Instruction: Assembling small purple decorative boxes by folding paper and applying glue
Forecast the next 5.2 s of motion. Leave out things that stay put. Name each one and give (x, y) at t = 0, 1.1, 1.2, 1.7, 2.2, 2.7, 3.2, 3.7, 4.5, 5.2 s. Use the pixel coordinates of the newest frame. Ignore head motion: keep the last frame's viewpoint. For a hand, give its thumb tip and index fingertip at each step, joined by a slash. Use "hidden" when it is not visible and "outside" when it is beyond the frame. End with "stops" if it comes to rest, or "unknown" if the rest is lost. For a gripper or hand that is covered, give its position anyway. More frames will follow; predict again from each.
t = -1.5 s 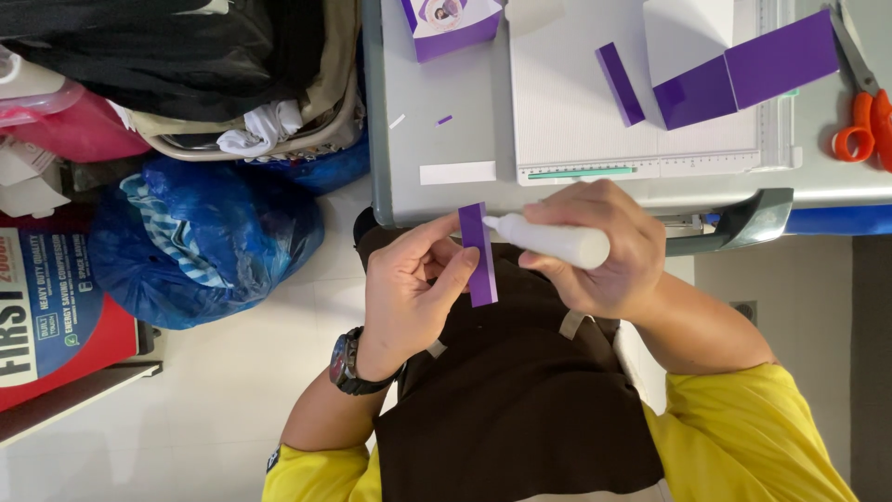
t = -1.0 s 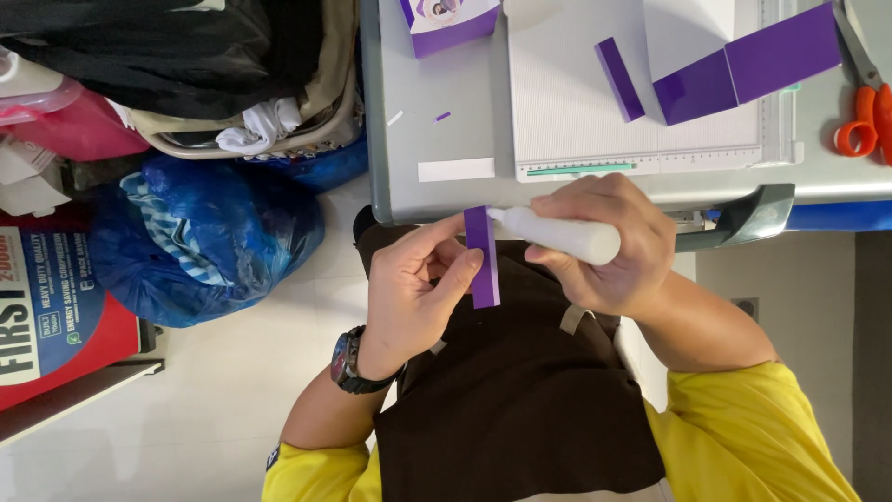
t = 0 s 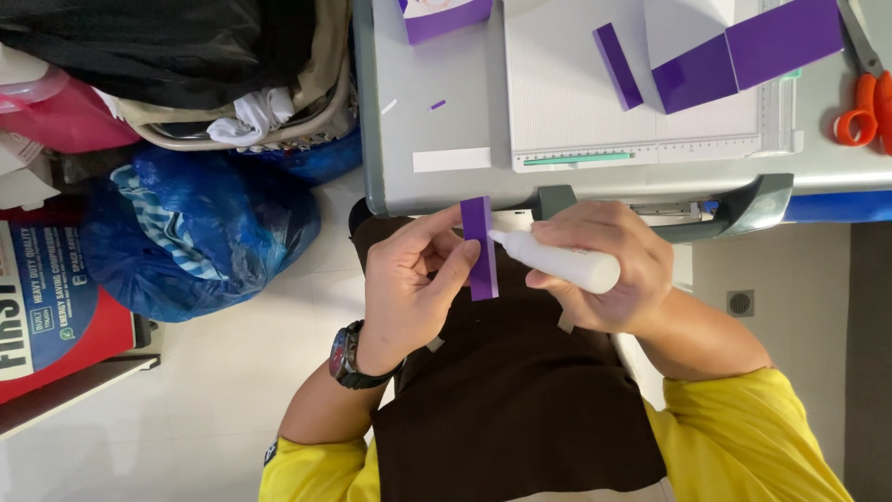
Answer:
white glue bottle: (560, 259) (563, 322) (561, 326) (566, 313) (665, 217) (666, 190) (656, 191) (656, 189) (716, 247) (656, 221)
purple paper strip: (479, 248) (479, 261) (478, 260) (485, 262) (465, 259) (369, 181) (372, 172) (384, 165) stops
folded purple paper strip: (617, 66) (617, 66) (617, 66) (617, 66) (617, 66) (617, 66) (617, 66) (617, 66) (625, 83) (611, 66)
left hand: (472, 242)/(469, 208) (470, 251)/(464, 215) (472, 250)/(466, 214) (478, 253)/(473, 220) (462, 257)/(459, 220) (364, 176)/(354, 153) (365, 166)/(354, 145) (354, 152)/(328, 131) (601, 78)/(609, 58) (449, 177)/(445, 159)
right hand: (528, 271)/(543, 230) (532, 332)/(541, 293) (530, 337)/(540, 300) (534, 324)/(545, 284) (682, 224)/(681, 199) (689, 192)/(663, 170) (681, 192)/(649, 175) (678, 192)/(649, 173) (741, 256)/(712, 231) (676, 225)/(646, 203)

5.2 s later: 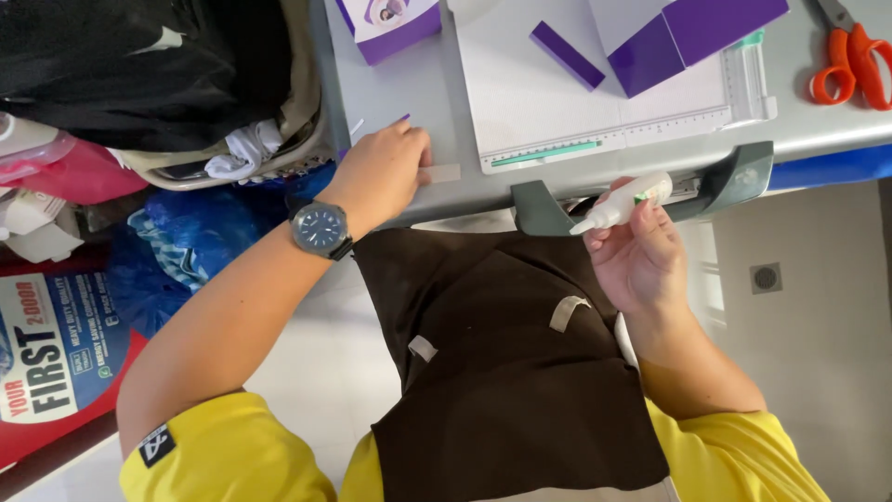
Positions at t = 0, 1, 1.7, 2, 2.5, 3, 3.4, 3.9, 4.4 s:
white glue bottle: (627, 202) (629, 202) (589, 225) (565, 234) (551, 239) (540, 251) (534, 267) (531, 294) (522, 318)
purple paper strip with white back: (435, 174) (426, 345) (451, 262) (467, 269) (463, 275) (459, 273) (460, 268) (458, 265) (455, 260)
left hand: (423, 183)/(415, 167) (433, 356)/(429, 343) (441, 259)/(448, 253) (460, 266)/(454, 257) (457, 273)/(452, 263) (452, 269)/(447, 261) (452, 265)/(447, 257) (451, 260)/(446, 252) (449, 258)/(443, 248)
right hand: (647, 203)/(616, 185) (652, 202)/(619, 183) (582, 253)/(595, 201) (546, 256)/(569, 211) (527, 257)/(551, 216) (514, 272)/(533, 227) (510, 284)/(528, 241) (507, 305)/(519, 268) (498, 331)/(507, 295)

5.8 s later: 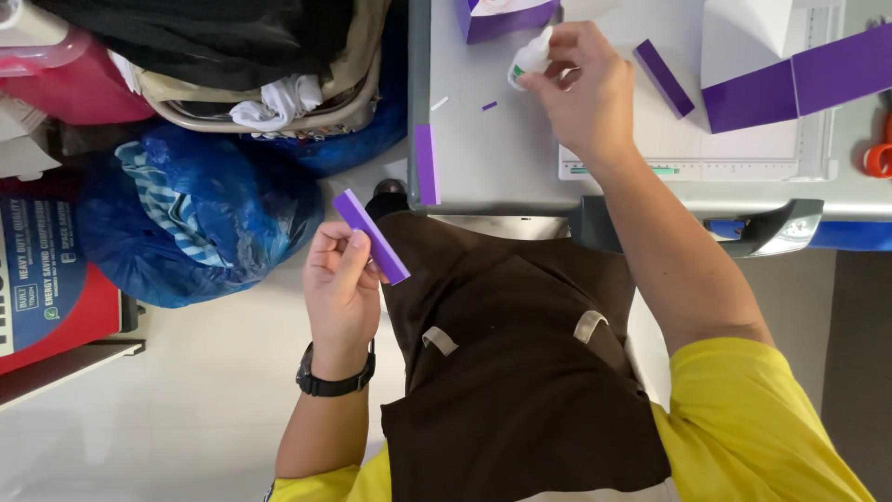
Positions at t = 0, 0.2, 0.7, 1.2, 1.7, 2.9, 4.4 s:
purple paper strip with white back: (372, 237) (373, 238) (388, 239) (430, 233) (490, 245) (563, 250) (559, 245)
tiny purple and white paper scrap: (489, 106) (489, 106) (493, 131) (498, 160) (540, 210) (604, 209) (593, 235)
left hand: (361, 235)/(359, 239) (361, 240)/(358, 240) (379, 239)/(376, 241) (424, 231)/(418, 229) (484, 245)/(479, 238) (561, 253)/(549, 247) (556, 247)/(541, 243)
right hand: (523, 80)/(545, 48) (520, 94)/(565, 26) (493, 115)/(496, 113) (499, 155)/(505, 156) (542, 201)/(549, 200) (609, 208)/(646, 178) (599, 232)/(629, 221)

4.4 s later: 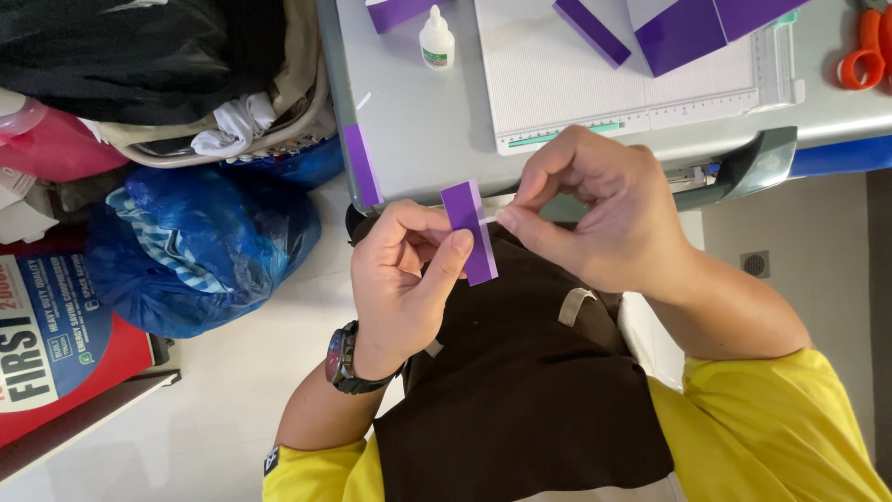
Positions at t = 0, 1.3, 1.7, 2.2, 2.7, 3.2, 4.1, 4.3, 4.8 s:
purple paper strip with white back: (470, 233) (462, 233) (463, 238) (464, 243) (464, 242) (467, 246) (450, 231) (360, 210) (326, 183)
tiny purple and white paper scrap: (491, 219) (494, 263) (499, 277) (500, 280) (500, 276) (492, 247) (535, 170) (552, 180) (449, 164)
left hand: (465, 236)/(453, 234) (457, 236)/(445, 234) (458, 239)/(448, 235) (458, 244)/(448, 240) (460, 244)/(452, 242) (465, 249)/(453, 247) (443, 233)/(437, 228) (355, 216)/(350, 213) (322, 176)/(328, 190)
right hand: (506, 214)/(529, 198) (506, 258)/(528, 253) (510, 274)/(534, 267) (514, 278)/(536, 269) (512, 275)/(534, 266) (504, 240)/(529, 234) (546, 160)/(583, 148) (562, 176)/(597, 165) (456, 157)/(466, 143)

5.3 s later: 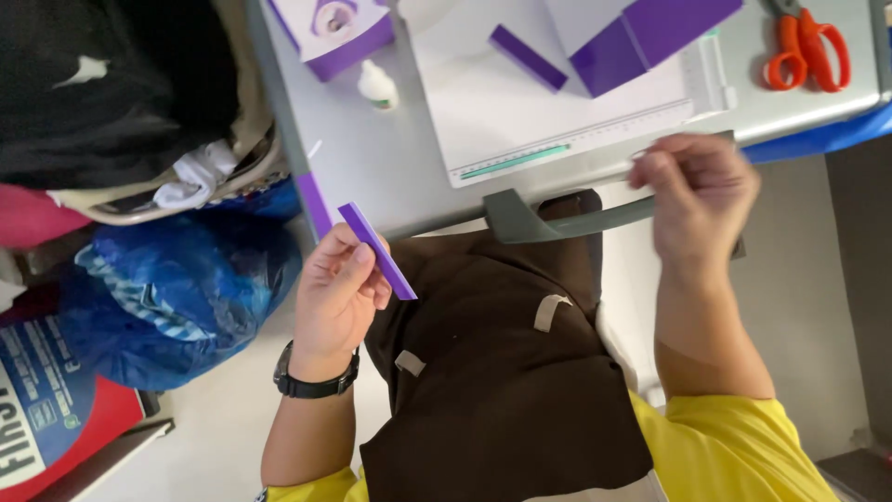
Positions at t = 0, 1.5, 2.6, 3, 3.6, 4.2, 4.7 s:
purple paper strip with white back: (378, 251) (268, 277) (272, 283) (349, 291) (537, 110) (611, 208) (604, 219)
tiny purple and white paper scrap: (640, 153) (318, 142) stops
plain purple paper box: (627, 36) (627, 36) (627, 36) (627, 36) (698, 77) (665, 186) (646, 188)
left hand: (367, 250)/(368, 250) (261, 279)/(269, 284) (265, 285)/(270, 295) (341, 292)/(340, 303) (536, 118)/(526, 102) (615, 211)/(593, 204) (613, 219)/(598, 215)
right hand: (644, 150)/(662, 147) (324, 136)/(320, 139) (321, 140)/(319, 144) (784, 69)/(799, 17) (709, 115)/outside (719, 212)/(695, 109) (694, 214)/(672, 119)

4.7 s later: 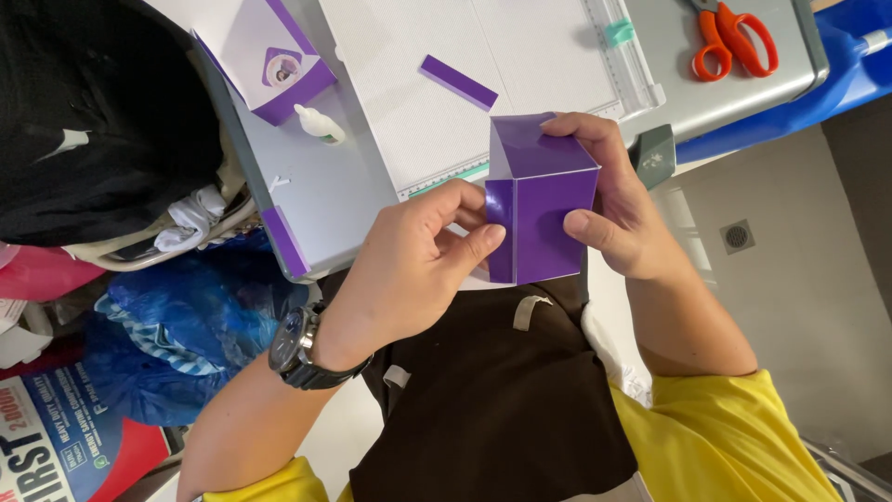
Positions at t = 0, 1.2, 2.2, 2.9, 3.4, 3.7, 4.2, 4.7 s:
right hand: (571, 220)/(553, 134) (563, 219)/(549, 140) (563, 222)/(551, 143) (550, 229)/(549, 145) (548, 228)/(545, 147) (547, 228)/(543, 149) (543, 223)/(543, 145) (542, 216)/(545, 141)

